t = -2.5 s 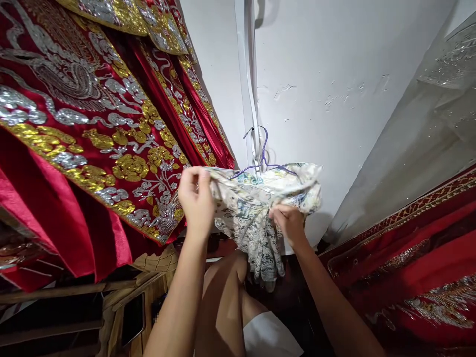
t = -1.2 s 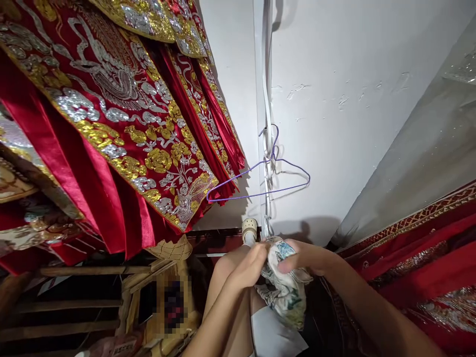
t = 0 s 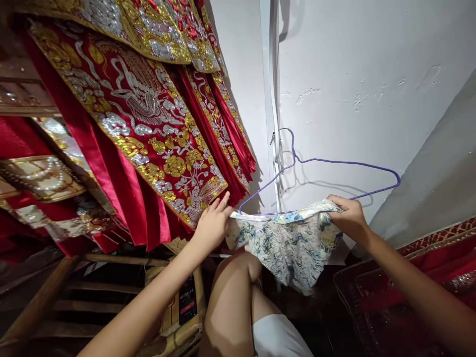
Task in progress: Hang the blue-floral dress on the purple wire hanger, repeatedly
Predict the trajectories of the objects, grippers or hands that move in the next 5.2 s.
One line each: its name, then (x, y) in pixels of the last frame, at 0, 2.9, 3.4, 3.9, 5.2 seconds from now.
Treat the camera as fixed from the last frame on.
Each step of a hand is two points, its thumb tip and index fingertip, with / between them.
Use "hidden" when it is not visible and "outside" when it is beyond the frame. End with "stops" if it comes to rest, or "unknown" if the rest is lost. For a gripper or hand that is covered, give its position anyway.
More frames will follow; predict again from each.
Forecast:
blue-floral white dress: (286, 243) (264, 227) (268, 229) (262, 229) (268, 224)
purple wire hanger: (309, 178) hidden hidden (269, 180) (269, 180)
right hand: (328, 211)/(333, 214) (299, 273)/(287, 280) (293, 263)/(288, 268) (269, 270)/(274, 288) (284, 262)/(289, 279)

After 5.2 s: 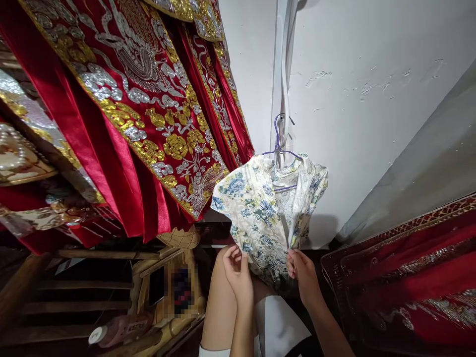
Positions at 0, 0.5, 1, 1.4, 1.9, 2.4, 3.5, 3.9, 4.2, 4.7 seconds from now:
blue-floral white dress: (269, 213) (278, 207) (278, 207) (279, 207) (281, 208) (279, 208) (279, 210) (275, 208) (284, 206) (281, 204)
left hand: (246, 252)/(237, 249) (276, 262)/(277, 257) (274, 257)/(277, 257) (277, 259)/(280, 260) (276, 258)/(281, 261) (277, 257)/(281, 262) (284, 260)/(285, 265) (277, 250)/(278, 255) (274, 189)/(276, 180) (243, 163)/(244, 166)
right hand: (287, 248)/(290, 264) (278, 253)/(279, 265) (277, 255)/(276, 265) (280, 254)/(284, 271) (281, 237)/(280, 248) (284, 215)/(280, 228) (287, 170)/(280, 178) (286, 179)/(278, 184) (287, 180)/(281, 187) (277, 191)/(277, 199)

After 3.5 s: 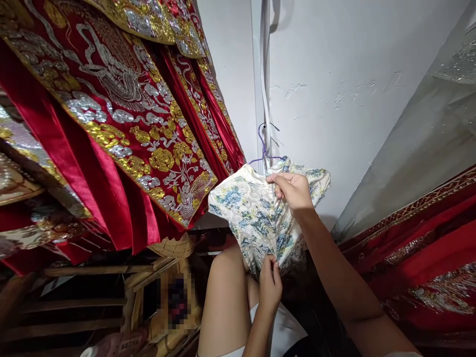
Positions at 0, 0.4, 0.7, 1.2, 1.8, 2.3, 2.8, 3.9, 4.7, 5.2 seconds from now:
blue-floral white dress: (268, 213) (264, 212) (269, 210) (267, 208) (284, 221) (287, 265) (285, 255) (262, 220) (273, 219) (287, 212)
purple wire hanger: (266, 167) (266, 167) (266, 167) (266, 167) (266, 167) (266, 167) (266, 167) (280, 170) (277, 171) (270, 170)
left hand: (276, 262)/(278, 267) (268, 253)/(270, 258) (260, 194)/(261, 185) (228, 172)/(230, 174) (238, 233)/(239, 234) (280, 247)/(284, 251) (277, 253)/(281, 245) (226, 208)/(225, 211) (235, 178)/(241, 175) (225, 168)/(222, 170)
right hand: (270, 176)/(265, 183) (270, 185)/(263, 189) (270, 186)/(266, 192) (264, 196)/(265, 203) (299, 234)/(303, 247) unknown

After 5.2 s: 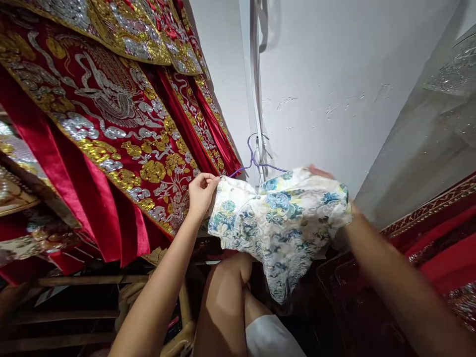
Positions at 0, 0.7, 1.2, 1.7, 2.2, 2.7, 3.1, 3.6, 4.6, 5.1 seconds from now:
blue-floral white dress: (281, 223) (280, 220) (243, 292) (255, 226) (254, 216) (260, 229) (261, 227) (260, 227) (266, 223) (271, 223)
purple wire hanger: (264, 179) (258, 171) (195, 243) (271, 179) (263, 182) stops
left hand: (220, 179)/(217, 180) (221, 184)/(227, 187) (204, 189)/(225, 207) unknown

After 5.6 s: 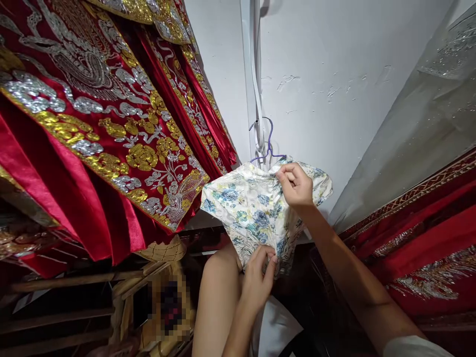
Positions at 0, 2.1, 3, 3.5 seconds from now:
blue-floral white dress: (266, 210) (275, 260) (266, 224) (273, 225)
purple wire hanger: (268, 165) (268, 165) (284, 168) (282, 174)
left hand: (275, 254)/(277, 259) (273, 237)/(275, 229) (211, 216)/(218, 220) (222, 181)/(236, 172)
right hand: (277, 173)/(279, 178) (277, 251)/(276, 249) (298, 190)/(312, 196) (306, 199)/(307, 182)

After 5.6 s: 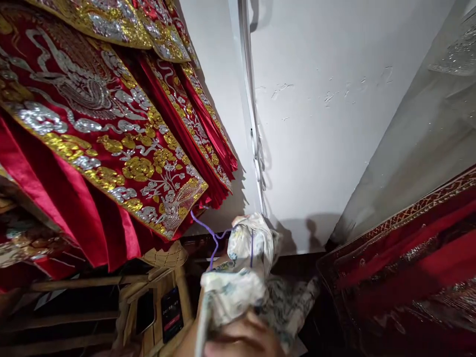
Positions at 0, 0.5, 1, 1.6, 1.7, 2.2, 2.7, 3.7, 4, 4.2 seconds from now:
blue-floral white dress: hidden (242, 212) (245, 222) (253, 224) (251, 223) (250, 221) (252, 222) (263, 219) (265, 219) (263, 216)

